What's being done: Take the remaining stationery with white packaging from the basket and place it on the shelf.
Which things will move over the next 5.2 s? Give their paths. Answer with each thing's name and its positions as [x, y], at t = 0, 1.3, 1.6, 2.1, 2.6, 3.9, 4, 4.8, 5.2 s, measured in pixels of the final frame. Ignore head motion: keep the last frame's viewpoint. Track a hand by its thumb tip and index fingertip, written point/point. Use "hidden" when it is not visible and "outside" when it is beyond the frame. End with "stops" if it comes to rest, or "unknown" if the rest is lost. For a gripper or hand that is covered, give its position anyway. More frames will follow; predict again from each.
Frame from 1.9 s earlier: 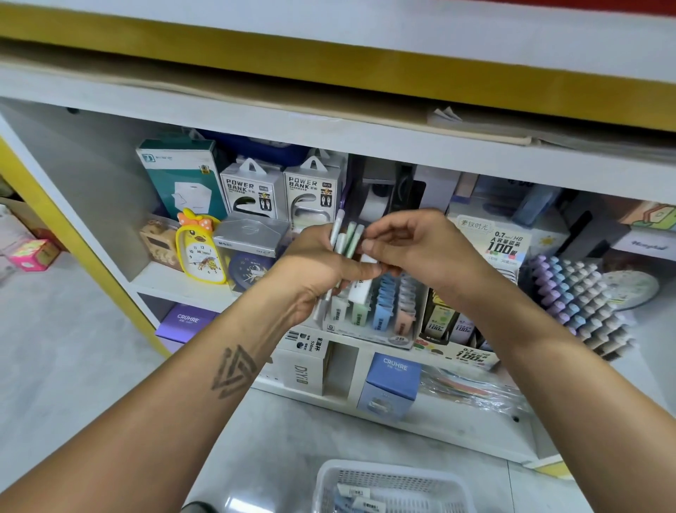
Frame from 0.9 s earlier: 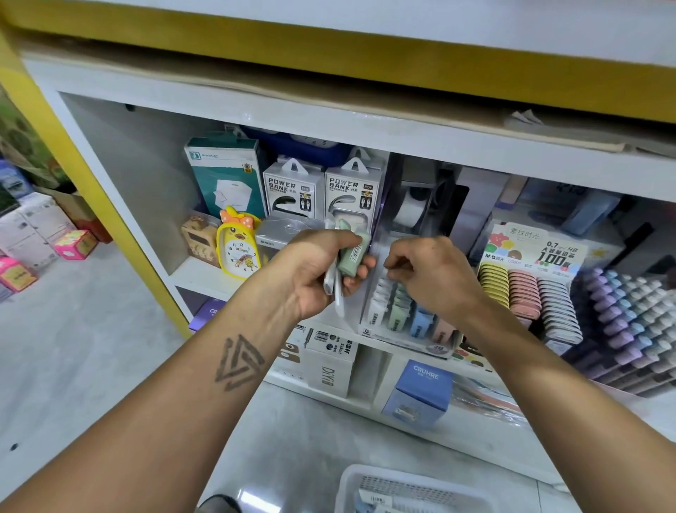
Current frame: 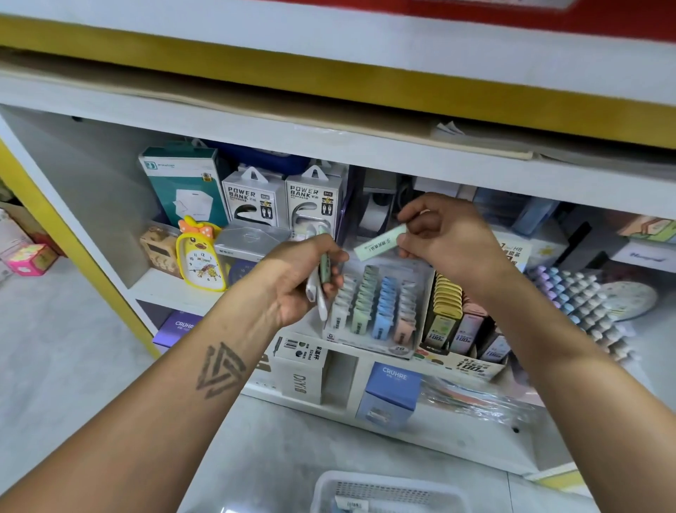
bunch of slim white lead refill cases: [317, 288] [309, 283] [312, 279] [311, 293] [320, 296] [324, 279] [320, 267] [307, 251] [311, 256]
pale green lead refill case: [380, 242] hidden hidden [369, 266] hidden hidden hidden hidden hidden
pale green lead refill case: [325, 268] [340, 270] [347, 267] [378, 235] [375, 257] hidden hidden hidden hidden
white lead refill case: hidden hidden hidden hidden hidden [329, 286] [328, 277] [345, 253] [355, 255]
left hand: [342, 260]/[345, 260] [345, 269]/[342, 264] [348, 260]/[348, 260] [331, 259]/[340, 271] [323, 284]/[333, 270] [332, 268]/[331, 245] [325, 258]/[323, 236] [331, 242]/[326, 237] [334, 232]/[332, 236]
right hand: [403, 240]/[400, 226] [380, 257]/[361, 247] [359, 247]/[354, 242] [394, 225]/[390, 219] [397, 254]/[381, 250] [364, 248]/[358, 247] [334, 255]/[342, 256] [348, 273]/[340, 247] [357, 252]/[345, 241]

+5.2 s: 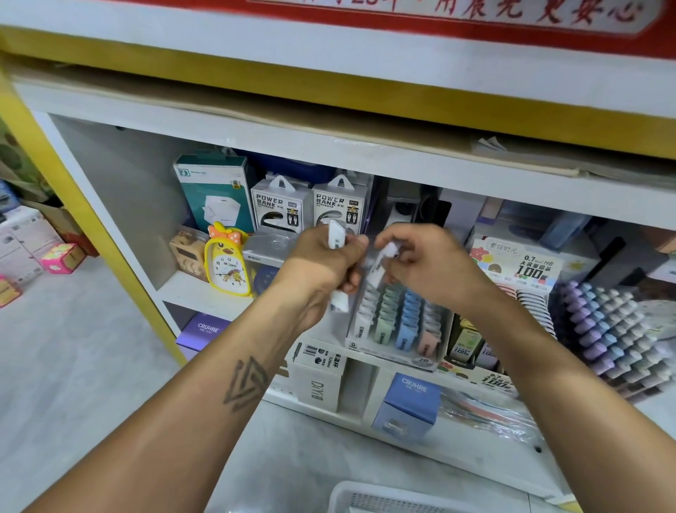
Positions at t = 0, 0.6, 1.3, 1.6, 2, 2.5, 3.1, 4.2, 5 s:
bunch of slim white lead refill cases: [338, 264] [335, 281] [334, 285] [335, 285] [337, 285] [343, 304] [329, 293] [367, 249] hidden
white lead refill case: [381, 264] [374, 275] [374, 276] [373, 276] [374, 279] hidden hidden hidden hidden
white lead refill case: [337, 237] [339, 264] [337, 271] [338, 271] [340, 272] [363, 281] [379, 260] [373, 276] hidden
left hand: [361, 241]/[359, 246] [342, 253]/[355, 256] [337, 266]/[353, 265] [337, 266]/[352, 264] [336, 271]/[352, 266] [359, 275]/[365, 268] [330, 275]/[346, 267] [347, 242]/[350, 237] [367, 322]/[370, 292]
right hand: [383, 261]/[371, 251] [379, 271]/[376, 265] [383, 269]/[383, 272] [379, 270]/[377, 272] [383, 277]/[374, 278] [364, 254]/[364, 251] [384, 252]/[384, 242] [381, 237]/[374, 245] [382, 257]/[382, 255]

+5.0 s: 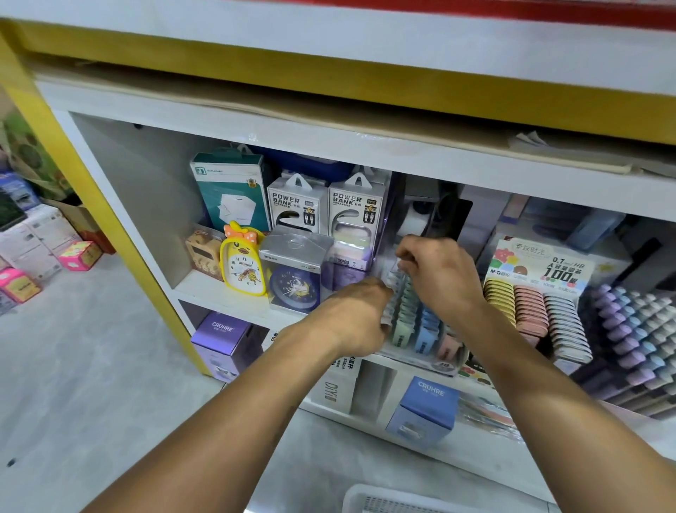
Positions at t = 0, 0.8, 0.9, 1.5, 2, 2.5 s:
left hand: [387, 325]/[389, 294] [390, 302]/[388, 285] [408, 301]/[403, 276] [462, 330]/[453, 287] [557, 321]/[545, 274] [598, 358]/[575, 299]
right hand: [401, 258]/[400, 255] [410, 274]/[390, 256] [418, 269]/[399, 252] [480, 327]/[492, 280] [638, 302]/[647, 261] [613, 348]/[632, 297]

